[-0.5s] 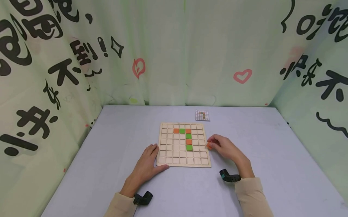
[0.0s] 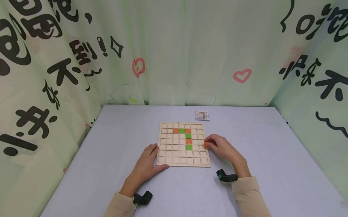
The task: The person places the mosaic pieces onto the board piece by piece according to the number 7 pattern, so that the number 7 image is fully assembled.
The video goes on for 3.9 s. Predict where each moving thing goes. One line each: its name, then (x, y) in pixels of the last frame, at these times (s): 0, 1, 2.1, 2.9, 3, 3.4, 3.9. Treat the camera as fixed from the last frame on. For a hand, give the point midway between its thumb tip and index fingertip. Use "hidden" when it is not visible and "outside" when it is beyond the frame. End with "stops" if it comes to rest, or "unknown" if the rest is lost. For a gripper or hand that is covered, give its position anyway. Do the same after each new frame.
orange square mosaic tile: (206, 146) (197, 147) (190, 153) stops
right hand: (210, 142) (202, 146) (195, 150) stops

